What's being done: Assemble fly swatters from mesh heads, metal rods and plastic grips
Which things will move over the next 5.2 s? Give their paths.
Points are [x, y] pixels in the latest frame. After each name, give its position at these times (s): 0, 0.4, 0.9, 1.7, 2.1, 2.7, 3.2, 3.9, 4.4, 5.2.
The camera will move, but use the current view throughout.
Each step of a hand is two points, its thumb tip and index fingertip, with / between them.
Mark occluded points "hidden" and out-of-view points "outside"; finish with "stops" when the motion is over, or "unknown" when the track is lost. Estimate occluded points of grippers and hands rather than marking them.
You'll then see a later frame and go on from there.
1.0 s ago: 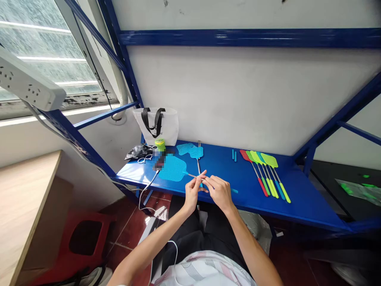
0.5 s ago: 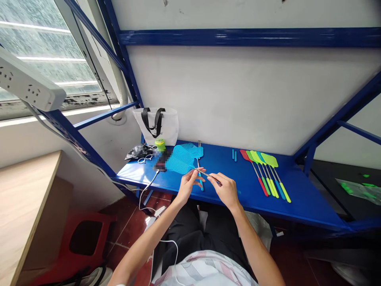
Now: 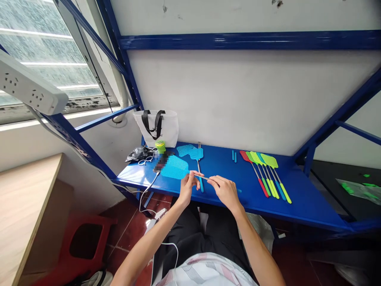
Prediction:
blue telescopic fly swatter: [196, 175] [196, 168] [195, 166] [200, 176] [194, 177] [196, 172] [191, 170] [195, 165] [202, 173] [197, 169]
left hand: [191, 169]/[198, 174] [166, 160]/[172, 164] [150, 154]/[159, 157] [195, 171]/[204, 175] [202, 176]/[210, 174] [203, 176]/[209, 177] [176, 161]/[183, 167] [151, 155]/[161, 159] [187, 165]/[197, 169] [204, 176]/[207, 171]
right hand: [210, 179]/[207, 181] [231, 175]/[228, 177] [249, 177]/[247, 176] [215, 179]/[212, 180] [203, 180]/[198, 180] [207, 181]/[204, 178] [215, 177]/[213, 177] [250, 173]/[249, 174] [221, 178]/[220, 177] [209, 179]/[203, 173]

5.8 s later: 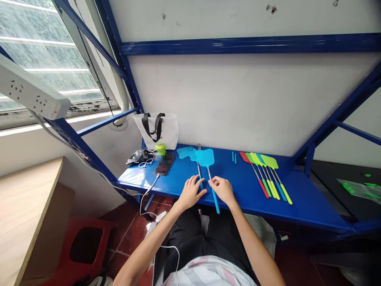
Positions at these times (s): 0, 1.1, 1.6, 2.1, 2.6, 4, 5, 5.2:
blue telescopic fly swatter: [210, 175] [210, 175] [210, 175] [210, 175] [210, 175] [205, 172] [284, 173] [284, 174]
blue telescopic fly swatter: [199, 169] [199, 169] [199, 169] [199, 169] [199, 169] [200, 173] [280, 173] [279, 174]
left hand: [206, 189]/[205, 180] [191, 178]/[193, 174] stops
right hand: [209, 180]/[211, 186] [221, 176]/[219, 174] [222, 177]/[220, 172] [222, 180]/[220, 174] [222, 179]/[220, 175] [201, 175]/[202, 170] [280, 173]/[282, 173] [279, 173]/[280, 173]

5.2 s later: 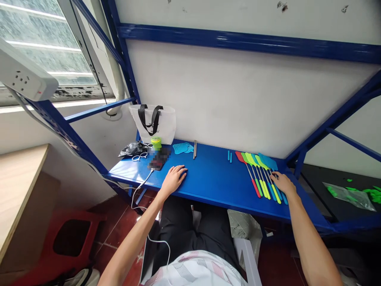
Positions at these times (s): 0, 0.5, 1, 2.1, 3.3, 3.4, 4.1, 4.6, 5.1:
blue plastic grip: [229, 156] [229, 156] [229, 156] [229, 156] [224, 155] [224, 155] [210, 154] [201, 153] [204, 163]
blue plastic grip: [231, 157] [231, 157] [231, 157] [231, 157] [227, 156] [227, 156] hidden hidden [207, 165]
right hand: [271, 175]/[272, 174] [271, 170]/[273, 169] [270, 173]/[269, 172] [196, 157]/[197, 150] [221, 155]/[225, 153] [212, 162]/[213, 160] [188, 150]/[191, 146] [198, 162]/[199, 156] [201, 179]/[202, 168]

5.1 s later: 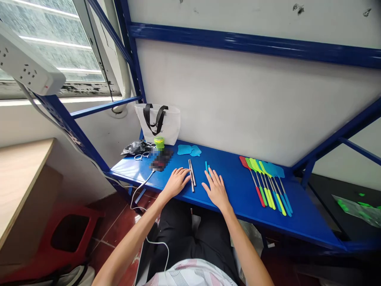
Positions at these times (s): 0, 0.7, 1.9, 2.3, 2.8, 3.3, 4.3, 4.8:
metal rod: [191, 176] [194, 174] [183, 169] [181, 168] [182, 169] [183, 171] [201, 163] [201, 163]
metal rod: [193, 173] [193, 173] [193, 173] [193, 173] [193, 173] [193, 173] [188, 172] [183, 168]
blue plastic grip: [207, 166] [207, 168] [202, 175] [201, 176] [202, 176] [200, 180] [204, 180] [204, 180]
blue plastic grip: [210, 168] [212, 171] [215, 174] stops
left hand: [191, 177]/[193, 172] [192, 180]/[197, 174] [186, 166]/[184, 169] [184, 166]/[182, 168] [185, 167]/[183, 169] [194, 173]/[193, 176] [185, 175]/[183, 181] [187, 167]/[185, 169]
right hand: [203, 182]/[204, 170] [204, 181]/[205, 173] [208, 179]/[207, 179] [208, 179]/[206, 179] [209, 179]/[207, 179] [205, 183]/[203, 181] [211, 178]/[212, 184] [217, 178]/[218, 182]

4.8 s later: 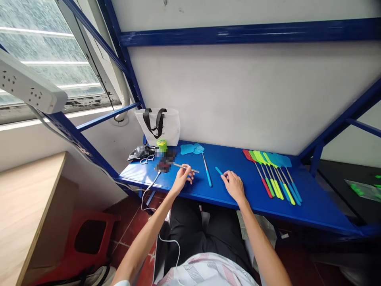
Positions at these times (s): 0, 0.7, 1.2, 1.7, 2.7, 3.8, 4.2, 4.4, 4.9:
metal rod: [186, 168] [190, 170] [189, 172] [191, 172] [215, 166] [208, 166] stops
blue plastic grip: [209, 178] [209, 178] [209, 178] [209, 178] [204, 186] stops
blue plastic grip: [220, 172] [210, 177] [207, 180] [207, 184] [217, 178] [208, 182] stops
left hand: [191, 167]/[190, 169] [195, 169]/[194, 170] [202, 176]/[204, 180] [202, 175]/[207, 180] [208, 185]/[207, 188] [199, 179]/[199, 175] [206, 193]/[207, 177] [204, 186]/[205, 173] [201, 181]/[203, 178]
right hand: [222, 174]/[224, 178] [214, 180]/[213, 180] [210, 183]/[208, 182] [207, 186]/[209, 187] [216, 177]/[219, 185] [223, 176]/[219, 175] [235, 175]/[240, 183] [233, 176]/[239, 184] [236, 177]/[243, 185]

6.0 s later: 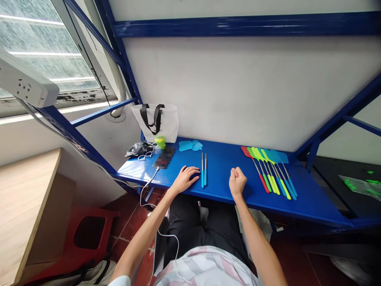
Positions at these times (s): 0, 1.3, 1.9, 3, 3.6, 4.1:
metal rod: [202, 161] [202, 161] [202, 161] [205, 163] [211, 161] [210, 162]
metal rod: [205, 161] [205, 161] [205, 161] [208, 162] [213, 161] [213, 161]
stack of blue mesh heads: [190, 145] [190, 145] [190, 145] [189, 153] [189, 163] [192, 165]
left hand: [199, 177]/[201, 174] [198, 176]/[198, 168] [198, 177]/[205, 172] [196, 164]/[196, 158] [194, 170]/[194, 170] [194, 170]/[192, 166]
right hand: [233, 170]/[237, 178] [219, 172]/[214, 170] [206, 178]/[200, 175] [215, 173]/[212, 169] [217, 173]/[215, 168] [216, 170]/[218, 172]

